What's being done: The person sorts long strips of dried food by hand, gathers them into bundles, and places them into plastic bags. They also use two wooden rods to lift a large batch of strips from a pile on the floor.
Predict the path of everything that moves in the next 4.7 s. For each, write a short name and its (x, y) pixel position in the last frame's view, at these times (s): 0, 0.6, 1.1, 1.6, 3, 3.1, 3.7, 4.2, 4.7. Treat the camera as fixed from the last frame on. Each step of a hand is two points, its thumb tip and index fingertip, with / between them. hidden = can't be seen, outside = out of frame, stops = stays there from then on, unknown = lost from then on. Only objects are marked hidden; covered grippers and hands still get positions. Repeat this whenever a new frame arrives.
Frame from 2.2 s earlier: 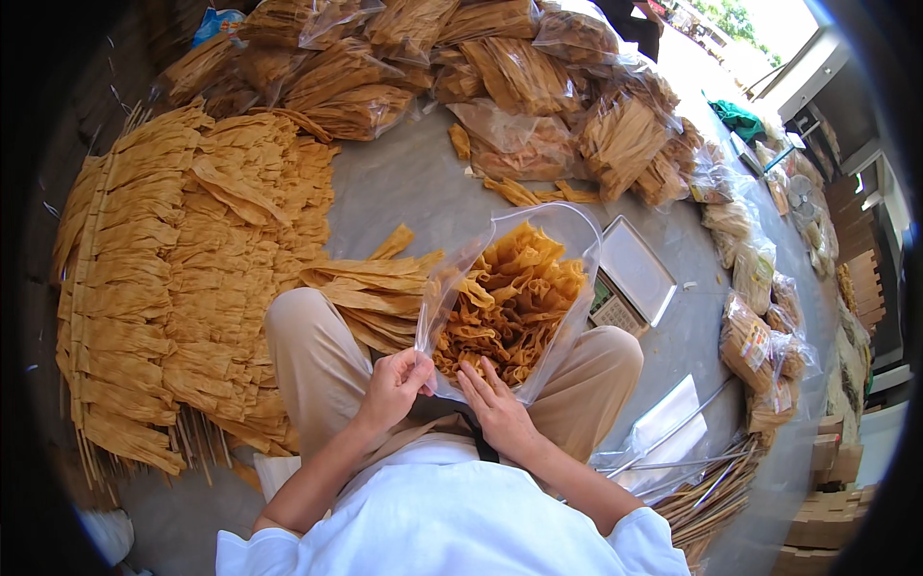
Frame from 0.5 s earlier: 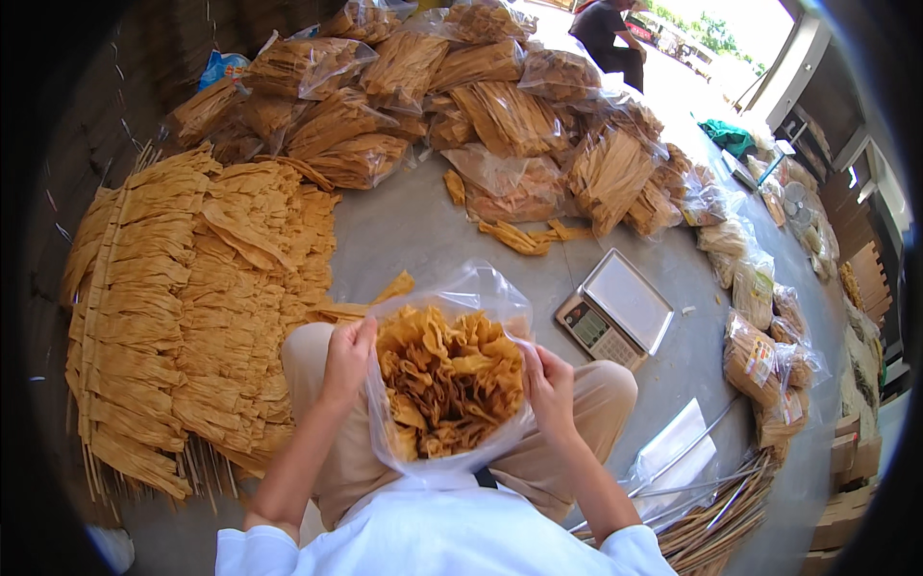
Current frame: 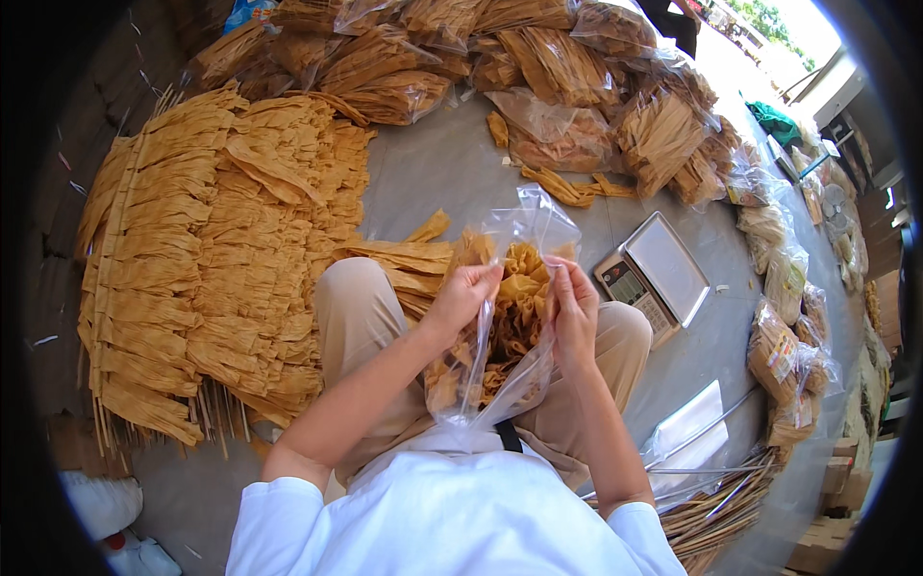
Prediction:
clear zip bag filled with dried tofu strips: (498, 320) (499, 295) (492, 299) (493, 302) (488, 299) (492, 295) (503, 319) (491, 320) (492, 319)
left hand: (501, 269)/(489, 301) (411, 238)/(418, 255) (451, 446)/(425, 435) (444, 436)/(432, 437) (426, 447)/(405, 449) (433, 427)/(409, 424) (470, 452)/(448, 456) (464, 448)/(446, 453) (461, 447)/(441, 455)
right hand: (559, 268)/(541, 261) (494, 390)/(476, 374) (479, 431)/(463, 427) (475, 426)/(459, 417) (473, 369)/(456, 357) (473, 363)/(456, 352) (483, 428)/(468, 420) (472, 431)/(452, 425) (479, 411)/(457, 406)

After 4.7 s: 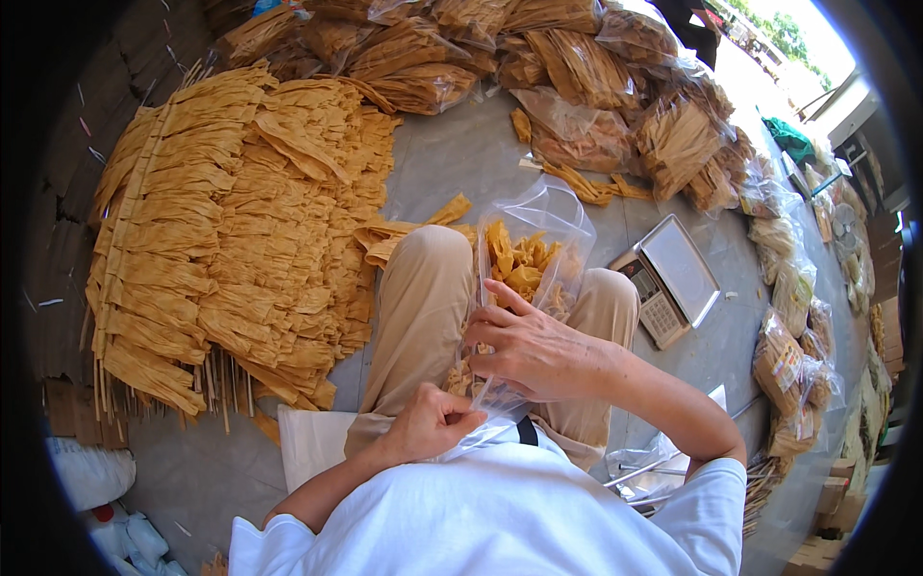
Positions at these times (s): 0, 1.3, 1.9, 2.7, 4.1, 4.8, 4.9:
clear zip bag filled with dried tofu strips: (522, 288) (536, 288) (533, 290) (514, 314) (523, 305) stops
left hand: (482, 417)/(461, 425) (495, 345)/(472, 353) (489, 354)/(468, 363) (493, 361)/(477, 366) (522, 316)/(506, 323) (518, 329)/(503, 335) (521, 329)/(506, 335)
right hand: (505, 377)/(485, 370) (508, 314)/(500, 311) (503, 325)/(505, 325) (524, 260)/(506, 256) (549, 207)/(547, 201) (538, 192)/(577, 217) (522, 250)/(568, 265)

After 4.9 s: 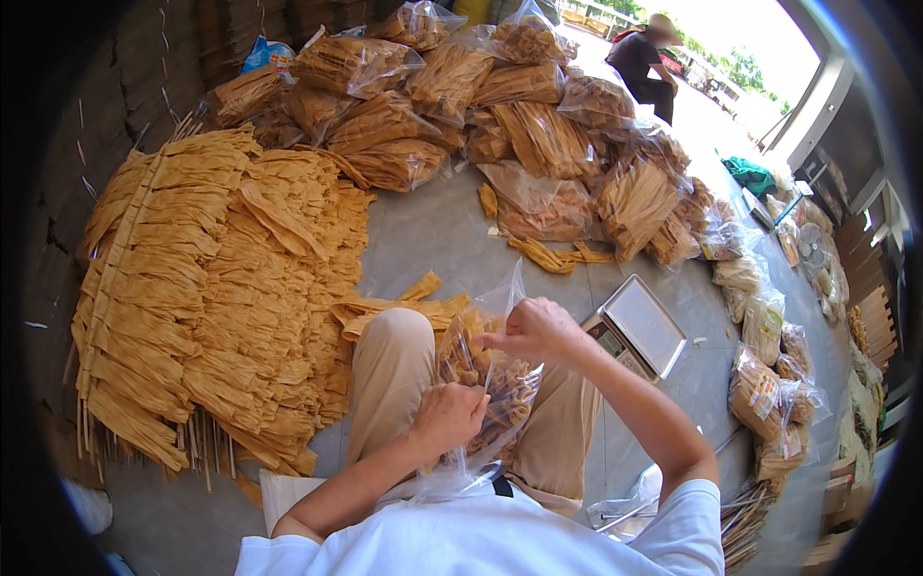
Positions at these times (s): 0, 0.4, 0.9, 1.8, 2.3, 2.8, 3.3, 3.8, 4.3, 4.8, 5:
clear zip bag filled with dried tofu strips: (487, 377) (489, 378) (489, 374) (490, 370) (486, 384) (485, 396) (499, 372) (478, 148) (484, 182) stops
left hand: (488, 400)/(475, 405) (490, 397)/(475, 403) (490, 394)/(475, 402) (488, 398)/(476, 402) (429, 410)/(424, 402) (416, 400)/(452, 410) (426, 361)/(478, 368) (523, 210)/(499, 201) (295, 336)/(271, 320) (319, 462)/(299, 452) (328, 469)/(309, 459)
right hand: (485, 329)/(528, 339) (507, 322)/(515, 328) (520, 273)/(524, 279) (510, 292)/(506, 287) (537, 284)/(528, 289) (526, 306)/(524, 315) (503, 250)/(499, 264) (544, 121)/(577, 86) (528, 313)/(530, 282) (531, 315)/(526, 292) (536, 305)/(533, 286)

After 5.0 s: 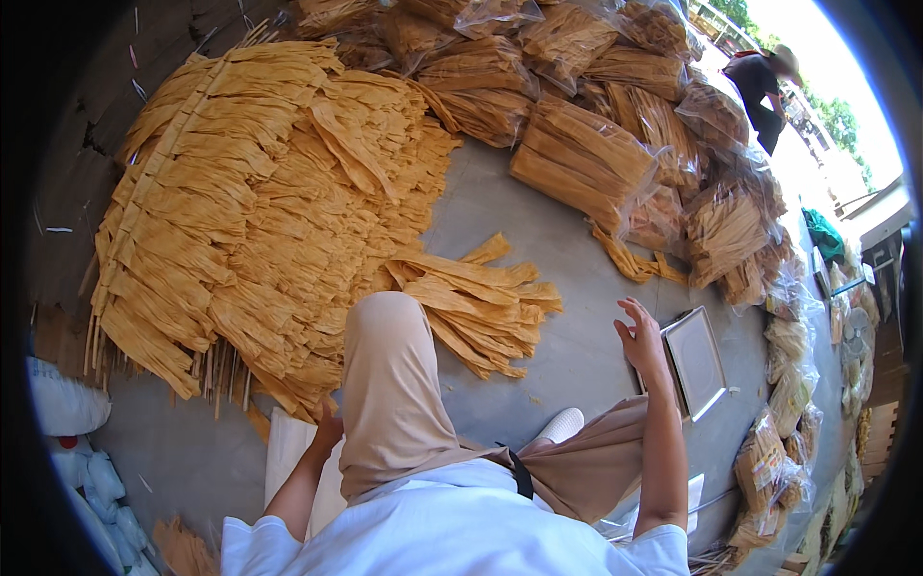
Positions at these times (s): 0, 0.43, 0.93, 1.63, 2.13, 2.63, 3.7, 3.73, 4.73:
stack of flat whitish plastic bags: (303, 468) (303, 468) (303, 468) (284, 464) (268, 464) (245, 471) (189, 504) (180, 506) (263, 451)
left hand: (346, 418)/(329, 401) (339, 439)/(320, 426) (377, 467)/(333, 460) (361, 457)/(315, 446) (380, 443)/(379, 427) (334, 458)/(328, 455) (264, 446)/(268, 455) (263, 444)/(267, 452) (319, 435)/(289, 440)
right hand: (618, 325)/(621, 304) (631, 331)/(630, 316) (613, 330)/(611, 317) (610, 348)/(607, 335) (605, 351)/(602, 338) (588, 344)/(582, 331) (572, 346)/(566, 333) (572, 346)/(565, 333) (580, 355)/(573, 343)

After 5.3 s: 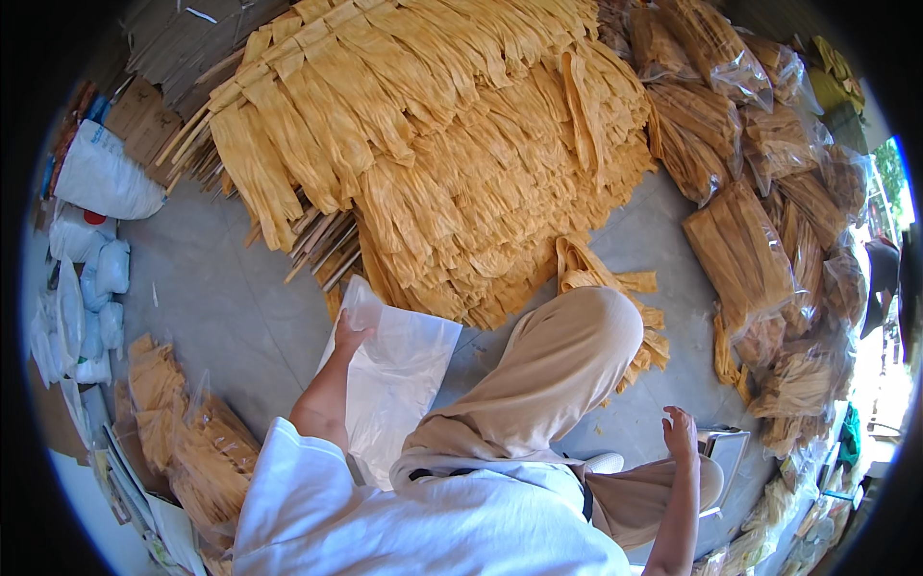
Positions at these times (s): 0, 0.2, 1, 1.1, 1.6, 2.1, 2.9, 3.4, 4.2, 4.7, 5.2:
empty clear plastic bag: hidden hidden (386, 372) (378, 374) (408, 394) (415, 395) (416, 405) (419, 410) (379, 414) (509, 355) (652, 332)
stack of flat whitish plastic bags: (394, 377) (395, 379) (364, 396) stops
left hand: (373, 328)/(353, 311) (372, 332)/(355, 320) (350, 349)/(341, 336) (340, 351)/(331, 343) (404, 354)/(395, 365) (433, 378)/(425, 388) (422, 371)/(417, 387) (428, 404)/(427, 395) (311, 349)/(295, 327) (386, 389)/(371, 350) (468, 301)/(461, 286)
right hand: (667, 421)/(667, 410) (666, 419)/(666, 407) (660, 408)/(660, 396) (660, 407)/(660, 395) (609, 400)/(612, 400) (418, 411)/(429, 409) (418, 403)/(429, 413) (420, 394)/(434, 409) (470, 425)/(481, 447) (699, 415)/(676, 431) (814, 466)/(807, 454)

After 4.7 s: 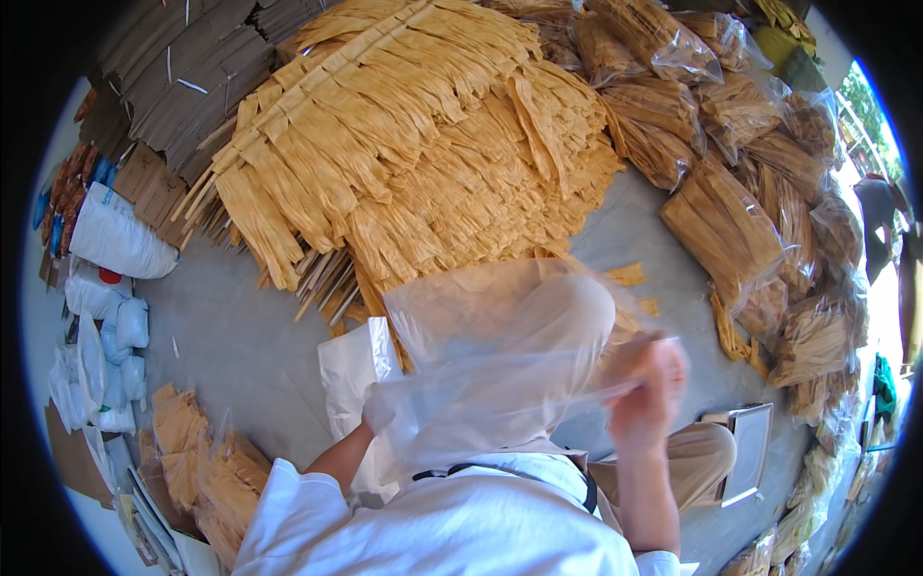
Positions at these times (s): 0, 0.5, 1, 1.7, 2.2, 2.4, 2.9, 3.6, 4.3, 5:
empty clear plastic bag: (498, 353) (617, 304) (669, 268) (652, 359) (644, 361) (644, 368) (653, 386) (647, 284) (616, 181) (587, 174)
left hand: (400, 411)/(383, 374) (458, 311)/(453, 301) (548, 192)/(555, 190) (640, 420)/(661, 385) (636, 402)/(631, 414) (634, 404)/(631, 418) (615, 379)/(613, 382) (601, 191)/(602, 188) (533, 111)/(533, 111) (572, 134)/(550, 116)
right hand: (652, 353)/(633, 375) (827, 404)/(815, 393) (793, 404)/(817, 404) (649, 411)/(658, 391) (635, 411)/(640, 412) (633, 413)/(637, 420) (745, 412)/(740, 420) (711, 355)/(733, 339) (656, 309)/(669, 294) (570, 335)/(588, 289)

